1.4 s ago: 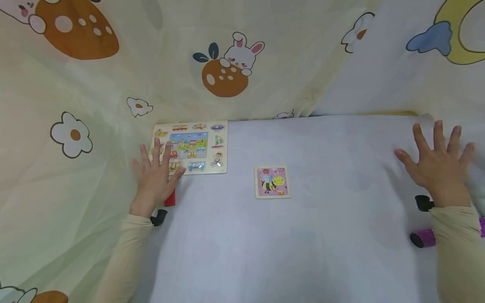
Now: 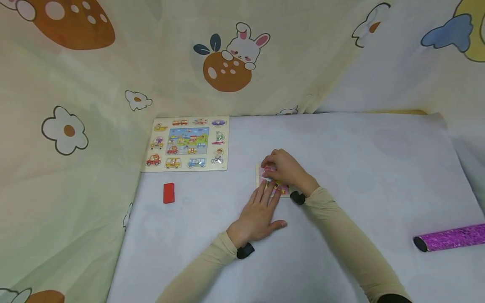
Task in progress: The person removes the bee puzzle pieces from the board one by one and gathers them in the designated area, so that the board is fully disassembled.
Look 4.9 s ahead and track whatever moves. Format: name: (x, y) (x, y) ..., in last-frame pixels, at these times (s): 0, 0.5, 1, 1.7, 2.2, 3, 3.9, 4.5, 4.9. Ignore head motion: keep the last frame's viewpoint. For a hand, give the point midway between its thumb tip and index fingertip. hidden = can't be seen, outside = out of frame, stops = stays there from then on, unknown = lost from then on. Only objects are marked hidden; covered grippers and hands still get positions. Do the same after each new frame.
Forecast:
pink corner puzzle piece: (264, 171) (264, 171) (263, 170) (263, 172) (263, 171) (264, 170) (310, 154) (311, 159) (311, 159)
right hand: (264, 172) (264, 171) (264, 172) (264, 173) (264, 171) (267, 171) (315, 155) (315, 160) (314, 161)

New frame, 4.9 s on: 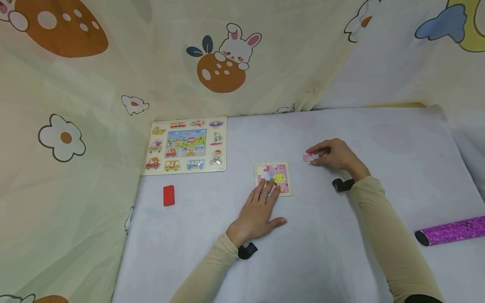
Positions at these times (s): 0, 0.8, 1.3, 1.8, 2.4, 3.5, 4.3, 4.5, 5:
pink puzzle piece with red marks: (271, 169) (271, 169) (271, 169) (271, 168) (271, 168) (272, 169) (286, 158) (300, 154) (324, 154)
right hand: (313, 158) (300, 157) (275, 168) (271, 171) (271, 170) (274, 171) (289, 160) (303, 155) (328, 154)

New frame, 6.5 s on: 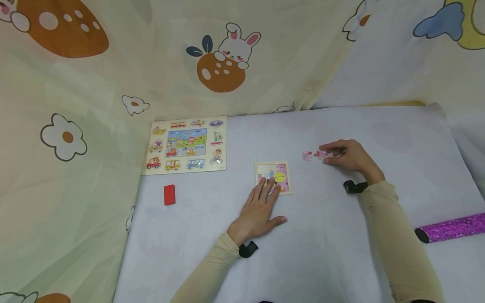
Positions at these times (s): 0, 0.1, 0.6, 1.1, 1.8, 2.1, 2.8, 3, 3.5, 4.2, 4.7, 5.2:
pink puzzle piece with yellow tab: (281, 168) (281, 168) (281, 168) (281, 168) (281, 168) (281, 168) (280, 168) (280, 168) (293, 160) (338, 150) (340, 155) (340, 156)
right hand: (325, 155) (323, 155) (295, 165) (287, 168) (287, 169) (287, 168) (284, 169) (285, 168) (299, 160) (345, 150) (348, 155) (346, 155)

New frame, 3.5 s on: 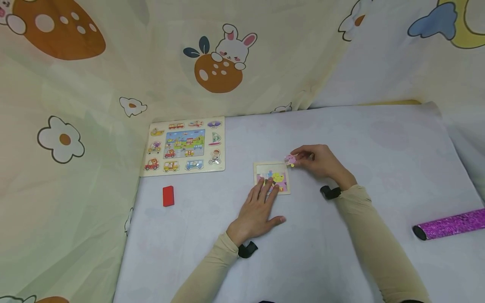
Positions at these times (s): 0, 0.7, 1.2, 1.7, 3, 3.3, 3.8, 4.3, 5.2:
pink puzzle piece with yellow tab: (291, 160) (335, 149) (337, 155) stops
bee tail puzzle piece: (259, 177) (259, 177) (259, 177) (259, 177) (259, 177) (259, 177) (259, 177) (262, 177) (282, 161)
right hand: (297, 159) (342, 149) (345, 154) (343, 154) (273, 170) (268, 176) (267, 176) (268, 175) (286, 159)

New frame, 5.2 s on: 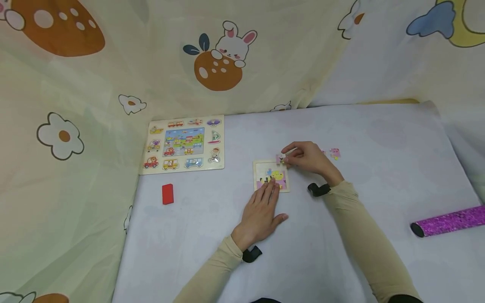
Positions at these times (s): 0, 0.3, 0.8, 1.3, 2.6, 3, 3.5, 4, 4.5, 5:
bee tail puzzle piece: (281, 159) (288, 158) (303, 161) (309, 168) hidden hidden hidden hidden hidden hidden
right hand: (286, 157) (293, 158) (307, 161) (314, 168) (302, 166) (281, 171) (275, 175) stops

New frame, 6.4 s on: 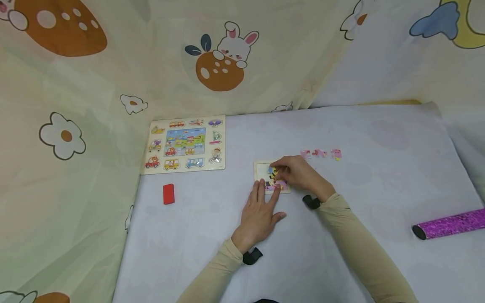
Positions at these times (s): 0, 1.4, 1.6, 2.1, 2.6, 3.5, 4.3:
bee wing and stripes puzzle piece: (273, 172) (324, 165) stops
right hand: (276, 172) (331, 165) (332, 168) (332, 168) (330, 167) (286, 176) (286, 178)

